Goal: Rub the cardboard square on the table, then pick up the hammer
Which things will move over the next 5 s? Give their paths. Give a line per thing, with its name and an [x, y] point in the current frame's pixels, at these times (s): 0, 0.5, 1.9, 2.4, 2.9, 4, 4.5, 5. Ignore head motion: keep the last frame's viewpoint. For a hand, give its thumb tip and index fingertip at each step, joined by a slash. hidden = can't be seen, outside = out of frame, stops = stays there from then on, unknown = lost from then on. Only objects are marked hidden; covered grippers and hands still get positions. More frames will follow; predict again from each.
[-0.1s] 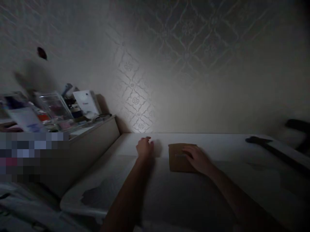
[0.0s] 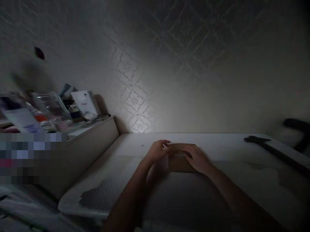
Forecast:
left hand: [169, 149]/[170, 144] [174, 155]/[176, 155] [177, 158]/[182, 155] [170, 150]/[171, 150] [146, 147]/[146, 145] [180, 157]/[184, 156] [170, 151]/[171, 151] [144, 145]/[145, 145]

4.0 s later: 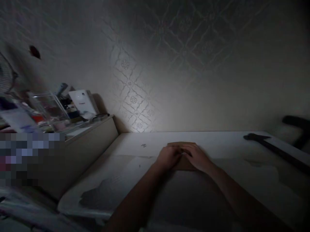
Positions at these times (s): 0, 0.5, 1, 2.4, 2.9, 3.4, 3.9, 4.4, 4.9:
left hand: [180, 156]/[184, 154] [170, 150]/[171, 150] [144, 144]/[145, 144] [182, 155]/[182, 154] [182, 154]/[181, 154] [157, 140]/[157, 139] [143, 144]/[144, 144] [181, 156]/[184, 152] [176, 149]/[177, 149]

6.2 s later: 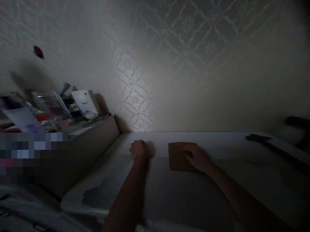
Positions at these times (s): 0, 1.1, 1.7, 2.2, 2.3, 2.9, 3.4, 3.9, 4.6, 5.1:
brown cardboard square: [183, 157] [183, 156] [183, 156] [182, 156] [182, 156] [183, 156] [182, 156] [182, 156] [187, 158] [192, 173]
left hand: [143, 145]/[144, 144] [146, 145]/[146, 143] [162, 144]/[162, 141] [181, 155]/[184, 152] [181, 155]/[184, 151] [181, 154]/[184, 151] [171, 147]/[171, 146] [146, 145]/[146, 145] [174, 145]/[170, 143] [174, 155]/[170, 148]
right hand: [186, 153]/[181, 152] [184, 152]/[183, 154] [183, 151]/[183, 153] [183, 149]/[183, 152] [183, 150]/[183, 153] [184, 151]/[180, 152] [184, 150]/[181, 153] [184, 150]/[182, 152] [196, 147]/[195, 145] [204, 154]/[202, 151]

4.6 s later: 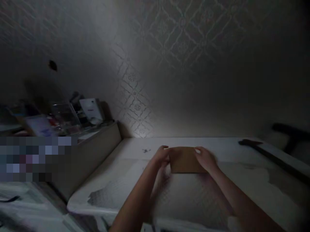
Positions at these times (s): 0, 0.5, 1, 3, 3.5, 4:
brown cardboard square: [186, 160] [191, 173] [166, 186] hidden [106, 171] [106, 171]
dark hammer: [272, 158] [272, 158] [272, 158] hidden hidden [172, 152]
left hand: [174, 149]/[171, 147] [174, 158]/[171, 152] [164, 177]/[160, 152] unknown
right hand: [195, 152]/[193, 149] [202, 157]/[200, 154] [177, 168]/[175, 164] unknown

